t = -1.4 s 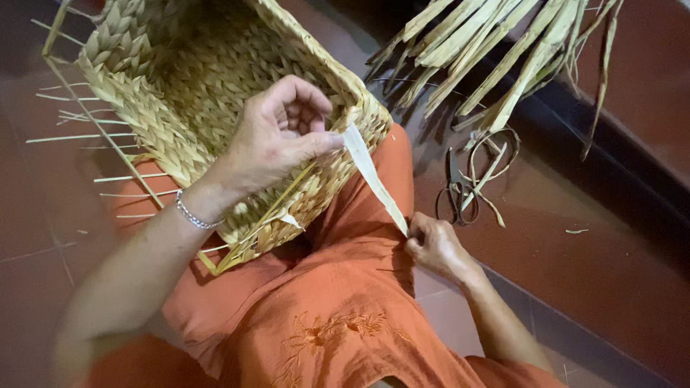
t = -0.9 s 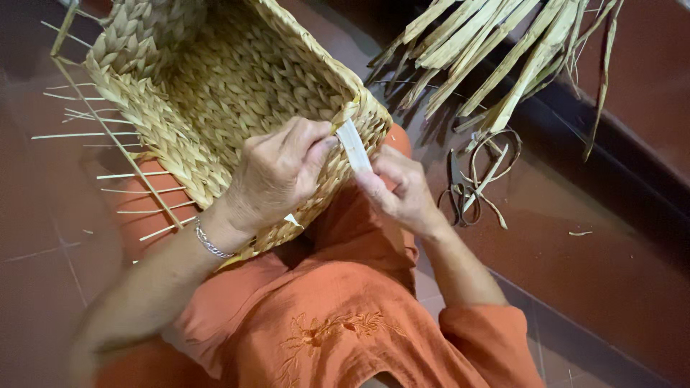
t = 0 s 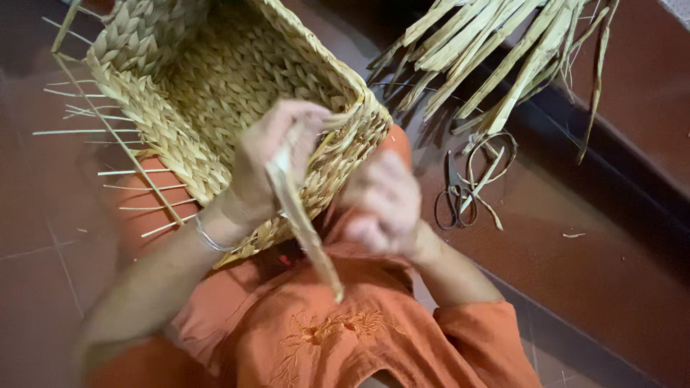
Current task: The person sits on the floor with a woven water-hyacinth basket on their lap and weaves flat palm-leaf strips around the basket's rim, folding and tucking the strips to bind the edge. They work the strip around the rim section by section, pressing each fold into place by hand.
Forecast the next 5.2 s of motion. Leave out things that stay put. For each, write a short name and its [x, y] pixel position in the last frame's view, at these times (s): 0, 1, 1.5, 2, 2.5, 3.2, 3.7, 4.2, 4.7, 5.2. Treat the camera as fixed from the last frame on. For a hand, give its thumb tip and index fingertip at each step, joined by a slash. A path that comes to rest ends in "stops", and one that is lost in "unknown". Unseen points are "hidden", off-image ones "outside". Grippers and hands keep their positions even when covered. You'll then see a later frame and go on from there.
woven water-hyacinth basket: [232, 102] [236, 123] [239, 131] [230, 125] [230, 124] [227, 122] [233, 120] [232, 120] [239, 122] [239, 126]
flat pale leaf strip: [296, 210] [238, 77] [250, 83] [264, 109] [281, 109] [275, 120] [341, 156] [369, 184] [360, 213] [349, 201]
left hand: [323, 122]/[320, 112] [167, 36]/outside [174, 37]/[201, 46] [311, 134]/[305, 112] [329, 138]/[319, 119] [316, 140]/[324, 125] [323, 143]/[328, 121] [321, 150]/[325, 124] [323, 150]/[319, 131] [332, 150]/[325, 151]
right hand: [341, 212]/[348, 201] [342, 141]/[373, 93] [341, 144]/[377, 87] [343, 142]/[383, 97] [340, 145]/[354, 138] [333, 151]/[342, 145] [399, 196]/[404, 195] [414, 223]/[415, 221] [345, 194]/[356, 202] [342, 202]/[352, 213]

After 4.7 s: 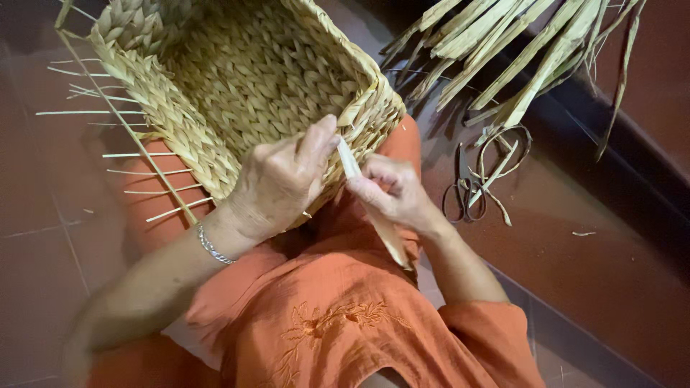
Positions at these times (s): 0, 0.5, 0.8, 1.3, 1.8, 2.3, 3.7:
flat pale leaf strip: [369, 205] [357, 191] [361, 190] [341, 188] [265, 68] [267, 79] [286, 87]
left hand: [333, 137]/[330, 117] [342, 138]/[335, 139] [340, 144]/[334, 106] [320, 107]/[314, 112] [248, 34]/outside [207, 61]/[206, 15] [319, 110]/[326, 101]
right hand: [353, 184]/[364, 192] [350, 192]/[360, 204] [358, 195]/[373, 210] [361, 123]/[373, 92] [341, 135]/[389, 68] [348, 135]/[389, 64] [341, 132]/[365, 119]

